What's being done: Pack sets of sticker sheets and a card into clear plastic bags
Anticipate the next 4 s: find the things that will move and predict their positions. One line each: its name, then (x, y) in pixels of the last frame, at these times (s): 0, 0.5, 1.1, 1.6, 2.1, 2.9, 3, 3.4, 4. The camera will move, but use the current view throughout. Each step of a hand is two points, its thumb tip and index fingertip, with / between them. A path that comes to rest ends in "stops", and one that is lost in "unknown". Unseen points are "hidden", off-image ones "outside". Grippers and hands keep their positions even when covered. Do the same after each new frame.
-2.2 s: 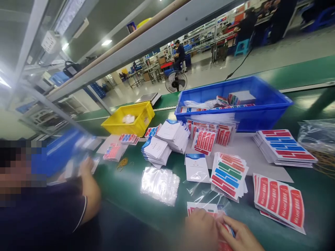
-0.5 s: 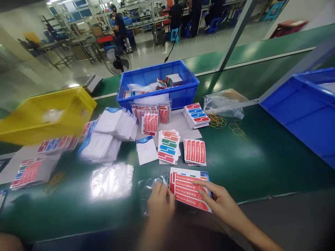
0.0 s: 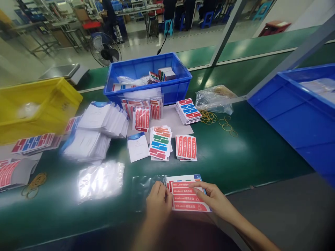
set of sticker sheets and card: (187, 193) (179, 190) (175, 187) (167, 188) (165, 191) (160, 186) (160, 186) (160, 191) (156, 186)
clear plastic bag: (148, 192) (144, 184) (144, 184) (151, 186) (167, 192) (160, 185) (161, 185) (160, 189) (157, 183)
left hand: (165, 189)/(167, 194) (165, 188)/(166, 191) (163, 190)/(164, 194) (162, 191)/(164, 195) (166, 188)/(166, 178) (159, 168)/(158, 166) (158, 168)/(159, 165) (161, 172)/(161, 167) (154, 167)/(153, 170)
right hand: (193, 188)/(188, 188) (187, 186)/(181, 183) (184, 184)/(178, 179) (181, 188)/(176, 170) (171, 185)/(175, 185) (172, 169)/(174, 168) (173, 171)/(176, 169) (172, 173)/(173, 175) (172, 173)/(171, 169)

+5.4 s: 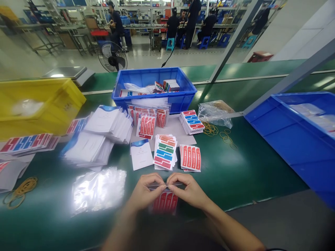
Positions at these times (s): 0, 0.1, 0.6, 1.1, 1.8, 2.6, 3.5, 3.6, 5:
set of sticker sheets and card: (165, 201) (163, 196) (143, 123) (146, 118) stops
clear plastic bag: (165, 198) (163, 194) (143, 122) (146, 116) stops
white and blue card: (141, 154) (141, 154) (141, 154) (141, 154) (139, 154) (137, 164) (143, 164) (142, 162) (156, 171)
multicolored sticker sheet: (165, 152) (165, 152) (165, 152) (165, 152) (165, 152) (165, 152) (169, 177) (154, 177) (151, 172)
left hand: (164, 186)/(163, 189) (160, 183)/(160, 186) (126, 165)/(129, 159) (130, 163)/(134, 159) (116, 159)/(118, 157) (132, 162)/(131, 155) (136, 160)/(138, 155) (141, 161)/(146, 159) (152, 168)/(148, 161)
right hand: (170, 187)/(169, 188) (168, 186)/(167, 186) (150, 122)/(150, 106) (145, 127)/(138, 121) (140, 169)/(140, 165) (171, 149)/(173, 144) (180, 153)/(182, 152) (165, 159)/(169, 158) (195, 161)/(196, 149)

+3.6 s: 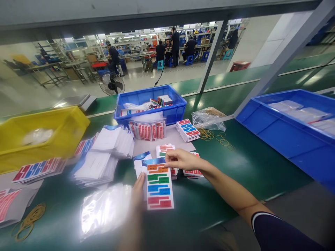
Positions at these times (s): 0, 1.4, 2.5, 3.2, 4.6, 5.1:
white and blue card: (146, 174) (161, 181) (161, 181) hidden hidden hidden
red sticker sheet: (193, 167) (192, 163) (193, 164) (169, 191) (168, 198) (169, 204)
left hand: (145, 172)/(149, 170) (156, 178)/(152, 172) (155, 177)/(151, 172) (168, 185)/(165, 178) (124, 209)/(123, 214) (115, 214)/(112, 212)
right hand: (166, 166)/(170, 165) (196, 166)/(194, 155) (196, 156)/(197, 154) (173, 173)/(176, 175) (176, 195)/(174, 200) (174, 195)/(173, 173)

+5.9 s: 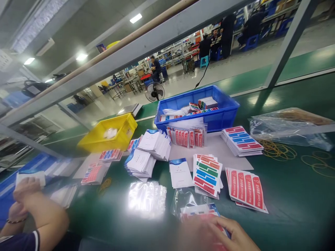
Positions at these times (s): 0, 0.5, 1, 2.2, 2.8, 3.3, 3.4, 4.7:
red sticker sheet: (204, 227) (201, 218) (200, 218) (230, 226) outside outside outside outside
clear plastic bag: (188, 204) (190, 203) (187, 201) (164, 201) (185, 214) (187, 216) (187, 216) (187, 214)
left hand: (207, 230)/(206, 238) (202, 226)/(211, 231) (190, 222)/(193, 230) (171, 209)/(168, 215) (204, 224)/(205, 234) (206, 226)/(207, 236) (205, 226)/(208, 234) (210, 233)/(212, 234)
right hand: (207, 224)/(207, 235) (207, 224)/(206, 232) (208, 230)/(209, 239) (232, 230)/(221, 220) (244, 247)/(232, 239) (247, 250)/(234, 240) (247, 250)/(236, 240) outside/(230, 245)

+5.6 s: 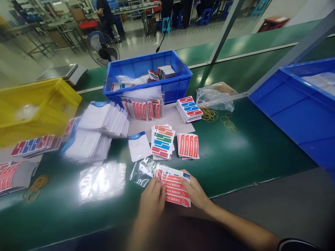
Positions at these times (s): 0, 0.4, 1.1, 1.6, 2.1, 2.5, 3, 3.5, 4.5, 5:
red sticker sheet: (176, 190) (169, 183) (168, 181) (172, 181) (167, 182) (166, 181) (160, 187) (160, 201) (150, 192) (158, 180)
clear plastic bag: (145, 173) (142, 177) (143, 178) (143, 179) (144, 180) (144, 178) (150, 185) (161, 199) (150, 189) (158, 178)
left hand: (162, 187)/(163, 188) (160, 184)/(160, 182) (161, 185)/(161, 188) (161, 184)/(161, 188) (162, 185)/(162, 190) (158, 182)/(159, 185) (160, 190)/(162, 194) (155, 181)/(154, 171) (143, 166)/(144, 169) (148, 169)/(148, 171)
right hand: (179, 177)/(177, 180) (172, 201)/(166, 179) (167, 183)/(167, 173) (178, 189)/(176, 172) (169, 192)/(168, 178) (178, 196)/(173, 176) (171, 190)/(169, 168) (160, 175)/(157, 169) (158, 179)/(153, 167) (162, 164)/(163, 167)

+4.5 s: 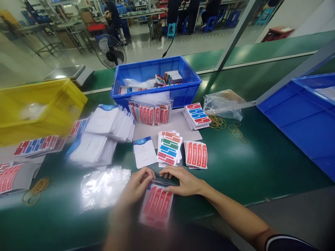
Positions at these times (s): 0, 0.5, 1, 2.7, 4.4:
red sticker sheet: (158, 204) (166, 191) (165, 197) (165, 180) (141, 120)
clear plastic bag: (158, 202) (166, 189) (166, 195) (165, 177) (142, 118)
white and blue card: (144, 152) (144, 152) (144, 152) (144, 152) (134, 164)
left hand: (151, 176)/(151, 179) (156, 178)/(155, 180) (158, 180)/(157, 186) (137, 173)/(144, 165) (128, 160)/(136, 158)
right hand: (166, 191)/(161, 176) (171, 174)/(172, 177) (171, 177)/(173, 180) unknown

